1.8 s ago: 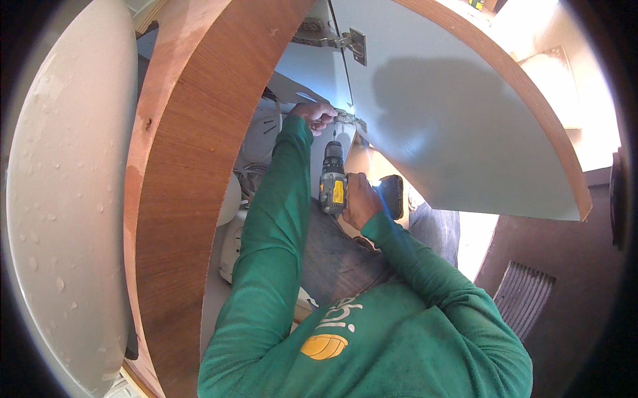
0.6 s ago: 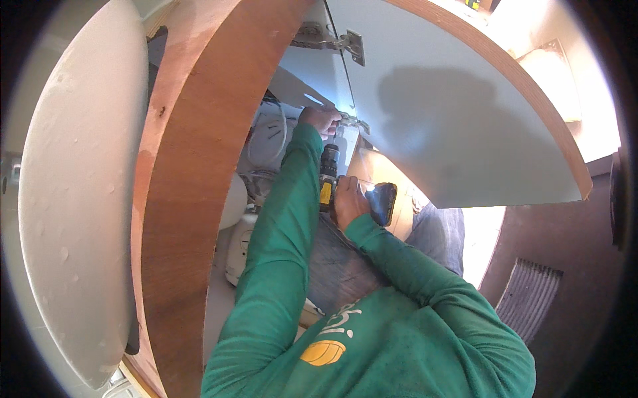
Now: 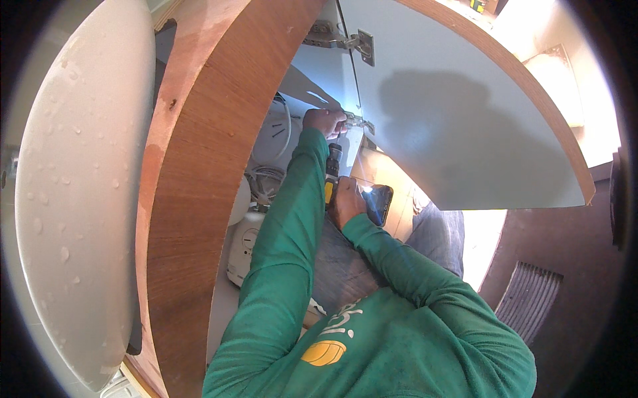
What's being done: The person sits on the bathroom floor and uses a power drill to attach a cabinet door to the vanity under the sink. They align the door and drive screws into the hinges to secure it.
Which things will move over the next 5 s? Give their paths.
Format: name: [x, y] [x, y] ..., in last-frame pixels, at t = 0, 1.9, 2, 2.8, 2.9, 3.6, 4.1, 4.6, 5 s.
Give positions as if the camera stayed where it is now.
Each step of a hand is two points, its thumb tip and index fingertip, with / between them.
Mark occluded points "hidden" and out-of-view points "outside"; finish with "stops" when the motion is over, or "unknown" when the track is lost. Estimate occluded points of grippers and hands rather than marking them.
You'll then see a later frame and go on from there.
gray and yellow cordless drill: [331, 185] [329, 185] [330, 185] [330, 185] [328, 175] stops
left hand: [344, 116]/[341, 118] [346, 121]/[342, 119] [347, 120]/[342, 118] [347, 156]/[318, 142] [348, 173]/[314, 162] [351, 183]/[318, 178] [345, 184]/[317, 177] stops
right hand: [334, 199]/[342, 186] [332, 196]/[340, 186] [332, 196]/[340, 186] [335, 198]/[341, 181] [333, 198]/[339, 183] [346, 180]/[332, 188] [319, 198]/[325, 186] [330, 187]/[326, 188] [327, 189]/[325, 186]

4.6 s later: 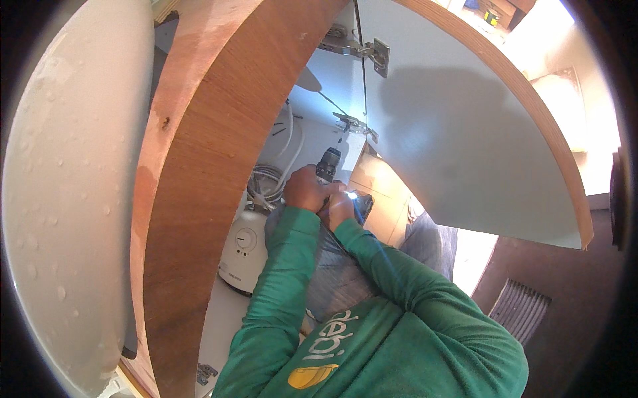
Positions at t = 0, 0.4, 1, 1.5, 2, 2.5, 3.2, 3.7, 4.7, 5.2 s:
gray and yellow cordless drill: [325, 175] [325, 175] [329, 173] [324, 175] [325, 174] [326, 173] [327, 171] [363, 214] [361, 232] [364, 232]
left hand: [344, 190]/[318, 178] [343, 191]/[317, 180] [345, 189]/[319, 178] [340, 189]/[316, 179] [342, 186]/[317, 178] [340, 185]/[317, 177] [339, 183]/[316, 174] [354, 144]/[341, 134] [341, 132]/[337, 119] [470, 198]/[412, 155]
right hand: [327, 190]/[324, 191] [324, 192]/[323, 188] [328, 188]/[326, 189] [327, 188]/[324, 190] [322, 198]/[322, 191] [322, 195]/[322, 193] [320, 199]/[322, 189] [357, 230]/[363, 204] [363, 248]/[367, 221] [369, 250]/[369, 224]

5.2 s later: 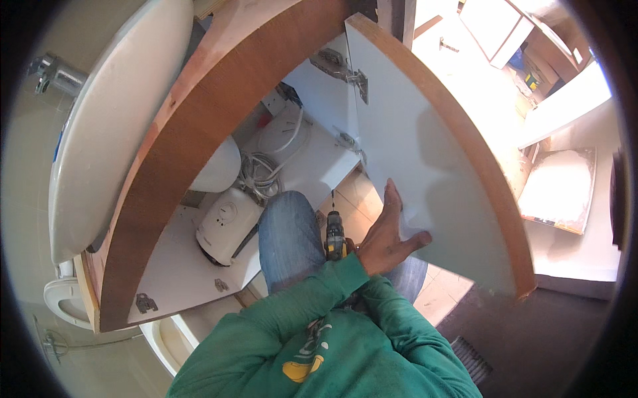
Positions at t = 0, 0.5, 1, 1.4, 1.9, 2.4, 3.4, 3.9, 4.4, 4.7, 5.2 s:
gray and yellow cordless drill: [336, 244] [339, 238] [346, 227] [340, 211] [330, 204] [329, 202] [326, 199] [325, 199] [320, 179] [315, 175] [314, 175]
curved cabinet door with wood edge: [434, 166] [447, 130] [429, 156] stops
left hand: [431, 238]/[390, 183] [458, 205]/[413, 162] [363, 187]/[343, 163] [350, 188]/[329, 179] [344, 182]/[332, 168] [344, 178]/[335, 165] [344, 181]/[333, 156] [342, 182]/[332, 152] [329, 181]/[313, 181] [323, 176]/[309, 174] [325, 177]/[308, 173]
right hand: [335, 261]/[344, 238] [340, 264]/[347, 240] [345, 242]/[360, 214] [332, 224]/[346, 200] [326, 222]/[341, 197] [326, 217]/[341, 198] [321, 215]/[337, 194] [318, 214]/[333, 193] [316, 209]/[335, 197] [310, 209]/[327, 194] [311, 209]/[330, 194]

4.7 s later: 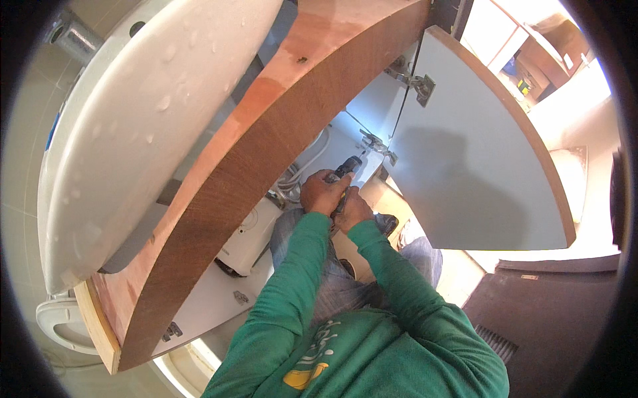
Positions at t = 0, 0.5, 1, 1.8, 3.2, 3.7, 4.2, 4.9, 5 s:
gray and yellow cordless drill: [340, 177] [339, 177] [341, 178] [343, 180] [343, 189] [346, 186] [344, 186] [367, 228] [369, 228]
left hand: [352, 178]/[332, 177] [356, 179]/[333, 176] [357, 179]/[333, 177] [357, 182]/[341, 180] [338, 167]/[333, 177] [340, 164]/[335, 173] [341, 166]/[334, 175] [407, 89]/[383, 57] [402, 91]/[381, 56]
right hand: [335, 213]/[351, 197] [335, 213]/[353, 196] [339, 213]/[355, 197] [340, 214]/[357, 198] [337, 212]/[353, 200] [342, 207]/[355, 195] [338, 211]/[353, 197] [364, 256]/[377, 236] [366, 255]/[379, 235]

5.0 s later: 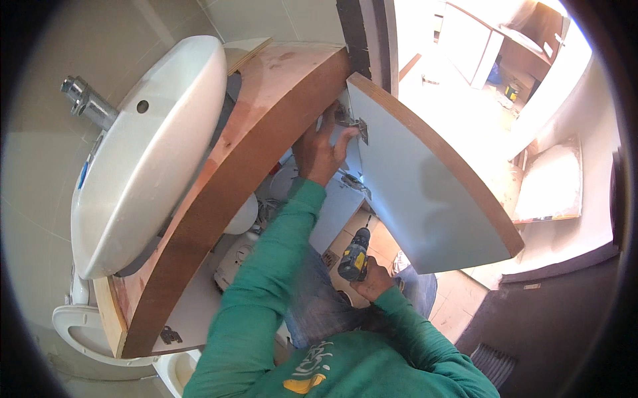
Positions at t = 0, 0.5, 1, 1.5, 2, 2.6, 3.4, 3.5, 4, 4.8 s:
gray and yellow cordless drill: [354, 259] [349, 274] [306, 235] [281, 193] [283, 190] stops
left hand: [355, 132]/[332, 105] [315, 121]/[297, 111] [292, 263]/[294, 198] [282, 201]/[278, 177] [280, 193]/[285, 173] [287, 193]/[302, 174] [277, 192]/[294, 173] [278, 191]/[295, 173] [278, 191]/[293, 173] [273, 190]/[290, 177]
right hand: [351, 283]/[365, 264] [347, 295]/[358, 269] [324, 270]/[335, 223] [309, 217]/[326, 185] [304, 220]/[324, 184] [302, 220]/[321, 185] [301, 222]/[322, 190] [301, 222]/[322, 190] [302, 221]/[323, 185] [298, 222]/[319, 197]

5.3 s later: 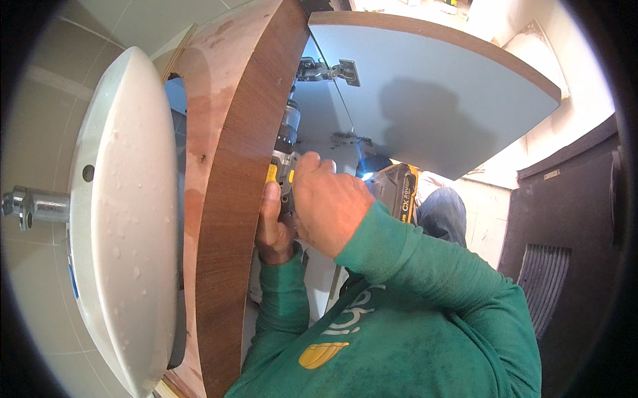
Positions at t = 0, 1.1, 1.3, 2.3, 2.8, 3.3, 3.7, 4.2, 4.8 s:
gray and yellow cordless drill: [282, 175] [277, 167] [276, 169] [471, 244] [494, 215] [492, 228] [492, 250] [489, 248] [483, 259]
left hand: [264, 189]/[280, 168] [255, 180]/[270, 158] [250, 182]/[264, 160] [316, 90]/[305, 63] [314, 94]/[295, 67] [326, 160]/[319, 155] [325, 150]/[320, 147] stops
right hand: [308, 206]/[320, 178] [300, 202]/[314, 172] [300, 204]/[312, 176] [471, 263]/[474, 245] [482, 219]/[488, 214] [477, 238]/[485, 232] [477, 258]/[483, 258] [477, 258]/[484, 254] [475, 264]/[478, 248]

